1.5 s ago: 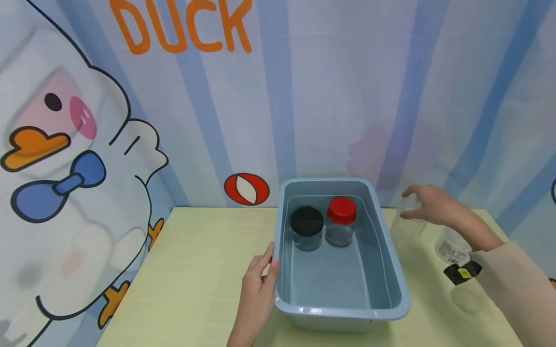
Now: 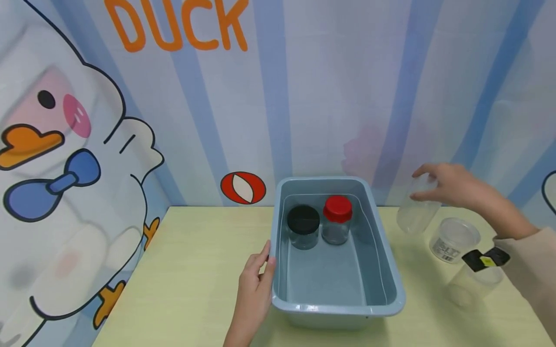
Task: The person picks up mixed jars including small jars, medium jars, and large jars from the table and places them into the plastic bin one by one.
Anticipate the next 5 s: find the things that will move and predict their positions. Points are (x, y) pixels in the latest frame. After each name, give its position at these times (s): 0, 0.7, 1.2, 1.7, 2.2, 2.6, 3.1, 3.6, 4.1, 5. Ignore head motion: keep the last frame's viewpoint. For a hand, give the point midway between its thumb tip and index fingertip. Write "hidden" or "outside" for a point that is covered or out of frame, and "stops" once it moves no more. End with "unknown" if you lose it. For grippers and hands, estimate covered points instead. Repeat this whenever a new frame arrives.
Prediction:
tall clear plastic jar: (419, 205) (419, 198) (417, 194) (413, 190) (405, 188) (401, 187) (386, 186) (373, 187) (365, 189) (347, 194)
right hand: (401, 186) (401, 178) (400, 174) (395, 172) (388, 170) (383, 170) (369, 169) (358, 170) (350, 172) (332, 178)

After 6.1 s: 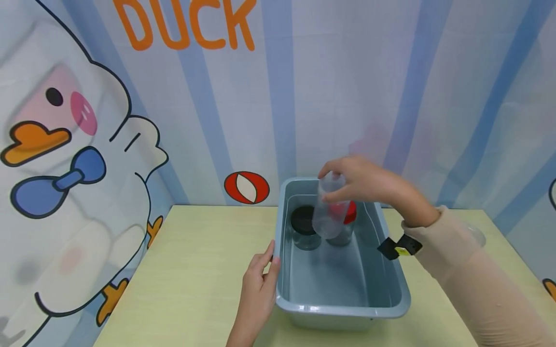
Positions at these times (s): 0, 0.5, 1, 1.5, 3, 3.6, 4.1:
tall clear plastic jar: (330, 206) (319, 212) (313, 219) (307, 224) (303, 240) (303, 242) (302, 245)
right hand: (317, 189) (307, 196) (300, 201) (295, 207) (290, 222) (290, 225) (290, 229)

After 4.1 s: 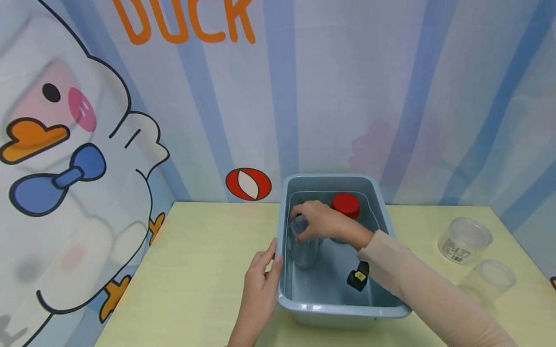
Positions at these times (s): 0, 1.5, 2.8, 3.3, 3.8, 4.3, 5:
right hand: (292, 227) (292, 232) (295, 219) (298, 213) (309, 204) (325, 195) (354, 189)

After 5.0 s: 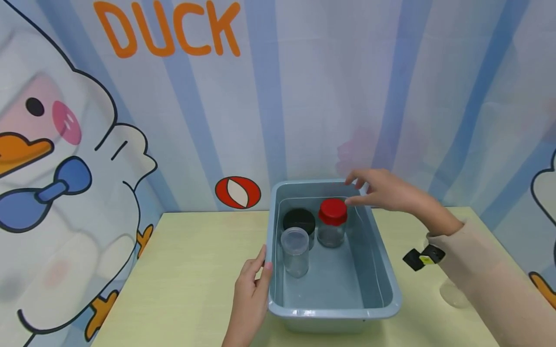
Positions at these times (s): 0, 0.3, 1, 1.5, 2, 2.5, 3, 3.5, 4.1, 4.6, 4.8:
right hand: (339, 193) (347, 192) (363, 195) (375, 200) (389, 207) (394, 214) (401, 223) (410, 230) (418, 240) (430, 246) (433, 248)

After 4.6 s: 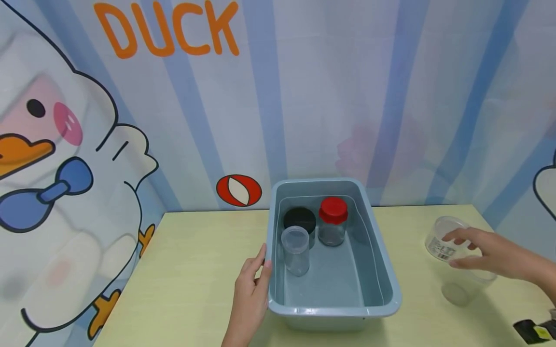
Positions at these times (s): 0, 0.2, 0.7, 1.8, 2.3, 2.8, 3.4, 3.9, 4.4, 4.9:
tall clear plastic jar: (468, 281) (468, 281) (468, 281) (467, 280) (466, 280) (468, 280) (469, 279) (467, 277) (464, 273) (463, 269)
right hand: (431, 245) (433, 247) (439, 252) (446, 262) (447, 262) (449, 261) (451, 260) (450, 257) (447, 252) (447, 249)

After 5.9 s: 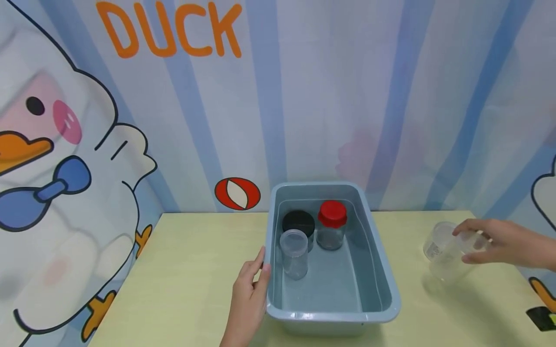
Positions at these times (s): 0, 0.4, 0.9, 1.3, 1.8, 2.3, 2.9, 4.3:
tall clear plastic jar: (457, 257) (456, 251) (454, 243) (454, 238) (451, 232) (449, 221) (444, 212) (418, 200)
right hand: (440, 240) (439, 234) (437, 227) (434, 222) (433, 216) (431, 208) (427, 199) (400, 189)

